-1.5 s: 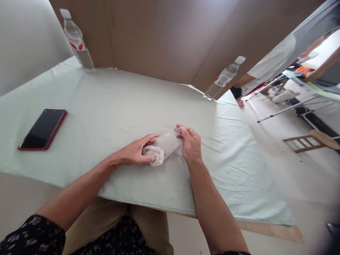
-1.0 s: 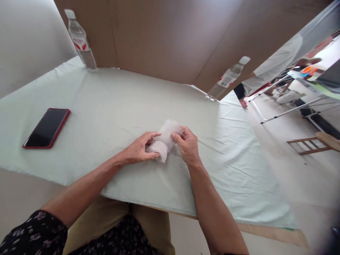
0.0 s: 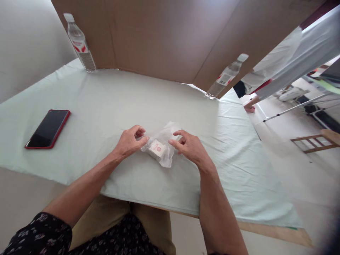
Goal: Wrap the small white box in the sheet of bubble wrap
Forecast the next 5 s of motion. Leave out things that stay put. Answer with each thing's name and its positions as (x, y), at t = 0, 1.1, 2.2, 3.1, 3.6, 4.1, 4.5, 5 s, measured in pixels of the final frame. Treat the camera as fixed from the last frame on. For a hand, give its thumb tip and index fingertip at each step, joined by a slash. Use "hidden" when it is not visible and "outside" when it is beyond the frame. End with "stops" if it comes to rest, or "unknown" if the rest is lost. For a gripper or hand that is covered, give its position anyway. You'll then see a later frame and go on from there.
small white box with red logo: (157, 149) (157, 149) (198, 143) (200, 141) (184, 137) (157, 144) stops
sheet of bubble wrap: (162, 144) (157, 135) (156, 145) stops
left hand: (147, 138)/(145, 135) (152, 145)/(152, 124) (149, 157)/(154, 134) (149, 165)/(153, 136) (148, 161)/(152, 134) (148, 162)/(152, 134) (148, 162)/(152, 135) (149, 158)/(152, 135)
right hand: (169, 141)/(171, 137) (169, 139)/(168, 129) (198, 145)/(206, 135) (194, 140)/(199, 130) (181, 142)/(185, 128) (157, 150)/(156, 135) (156, 150)/(155, 137) (161, 155)/(160, 140)

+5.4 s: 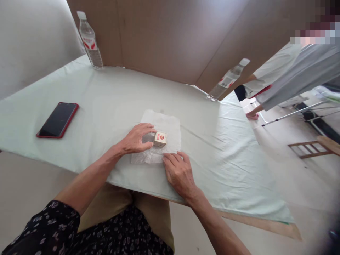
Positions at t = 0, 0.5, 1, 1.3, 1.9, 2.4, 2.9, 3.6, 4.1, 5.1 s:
small white box with red logo: (160, 140) (162, 138) (161, 141) (160, 142) (160, 144) hidden hidden hidden (164, 145) hidden
sheet of bubble wrap: (159, 139) (161, 128) (161, 130) (161, 131) (160, 131) (160, 131) (159, 130) (168, 132) (168, 136) (163, 132)
left hand: (152, 143)/(157, 133) (158, 139)/(156, 139) (158, 138)/(156, 140) (157, 138)/(155, 139) (157, 139)/(155, 139) (147, 137)/(150, 132) (143, 141)/(138, 135) (156, 139)/(158, 137) (160, 144)/(162, 142) (160, 145)/(164, 138)
right hand: (168, 162)/(160, 161) (167, 135)/(167, 137) (166, 138)/(165, 141) (165, 138)/(165, 140) (167, 140)/(166, 141) (158, 145)/(155, 139) (156, 145)/(154, 140) (158, 147)/(158, 144) (182, 150)/(187, 143) (163, 136)/(173, 125)

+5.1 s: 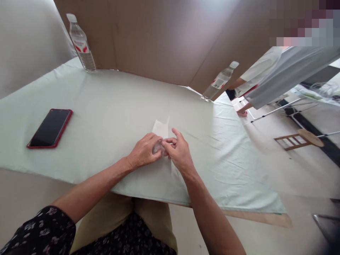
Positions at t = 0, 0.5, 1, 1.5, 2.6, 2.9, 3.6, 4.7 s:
sheet of bubble wrap: (161, 135) (159, 135) (161, 136) (162, 136) (161, 145) (161, 142) (163, 142) (161, 147)
left hand: (159, 149)/(163, 142) (159, 147)/(156, 145) (159, 148)/(162, 138) (158, 146)/(157, 137) (162, 148)/(162, 143) stops
right hand: (162, 140)/(171, 128) (166, 147)/(159, 131) (162, 133)/(164, 129) (162, 134)/(160, 133) (168, 143)/(164, 144) (168, 148)/(168, 139) (161, 155)/(170, 130) (165, 137)/(165, 131)

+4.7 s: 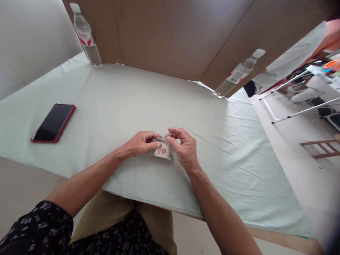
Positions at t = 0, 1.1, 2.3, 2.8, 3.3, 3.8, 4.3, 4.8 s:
small white box with red logo: (163, 151) (160, 145) (163, 145) (160, 149) (157, 154) (162, 144) stops
sheet of bubble wrap: (163, 148) (160, 145) (162, 144) (169, 151) (163, 138) (164, 132) (164, 133) (162, 142)
left hand: (162, 145)/(164, 141) (155, 154)/(158, 126) (155, 150)/(165, 128) (164, 151)/(166, 146) (158, 137)/(161, 132) (163, 144)/(158, 138) (140, 131)/(142, 125) (153, 144)/(155, 142)
right hand: (167, 137)/(167, 130) (161, 159)/(165, 128) (169, 140)/(166, 142) (196, 127)/(191, 130) (174, 135)/(178, 124) (170, 139)/(169, 141) (183, 133)/(185, 128) (167, 171)/(164, 173)

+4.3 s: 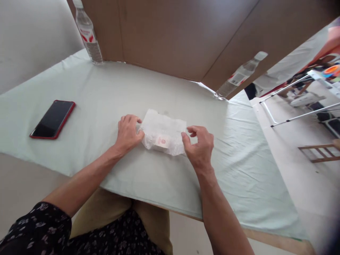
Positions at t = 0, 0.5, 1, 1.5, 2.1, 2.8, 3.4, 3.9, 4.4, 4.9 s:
small white box with red logo: (162, 143) (162, 143) (185, 131) (208, 139) (208, 139) (208, 139) (208, 139) (208, 139) (187, 137) (158, 140)
sheet of bubble wrap: (164, 133) (161, 142) (161, 142) (161, 142) (161, 142) (161, 142) (160, 142) stops
left hand: (140, 130)/(142, 124) (152, 144)/(154, 141) (153, 153)/(155, 133) (153, 153)/(156, 130) (151, 150)/(153, 131) (145, 139)/(147, 126) (155, 159)/(161, 147) (150, 153)/(155, 140) (143, 142)/(149, 135) (142, 143)/(149, 136)
right hand: (182, 134)/(185, 128) (165, 171)/(162, 172) (184, 137)/(186, 125) (178, 142)/(180, 126) (177, 150)/(176, 139) (183, 143)/(179, 137) (159, 107)/(158, 104) (193, 146)/(190, 144) (184, 142)/(187, 130) (159, 146)/(158, 132)

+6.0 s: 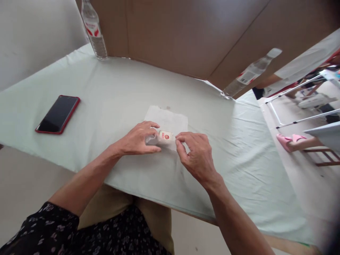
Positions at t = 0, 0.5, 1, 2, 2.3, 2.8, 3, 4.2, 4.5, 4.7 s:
small white box with red logo: (165, 137) (164, 137) (162, 144) (162, 145) (159, 145) hidden hidden hidden (166, 146) (167, 146)
sheet of bubble wrap: (166, 129) (165, 126) (169, 135) (169, 134) (168, 131) (168, 132) (166, 132) (174, 132) (177, 137) (177, 141)
left hand: (160, 149)/(158, 141) (160, 137)/(156, 139) (159, 138)/(156, 139) (159, 138)/(156, 140) (161, 138)/(157, 139) (147, 134)/(146, 128) (147, 134)/(142, 126) (159, 133)/(155, 134) (161, 142)/(165, 143) (165, 144)/(164, 145)
right hand: (179, 139)/(175, 143) (169, 139)/(171, 137) (165, 141)/(171, 146) (166, 142)/(170, 145) (164, 145)/(164, 144) (157, 147)/(157, 143) (156, 147)/(157, 143) (157, 146)/(156, 146) (170, 145)/(163, 143) (191, 140)/(188, 142)

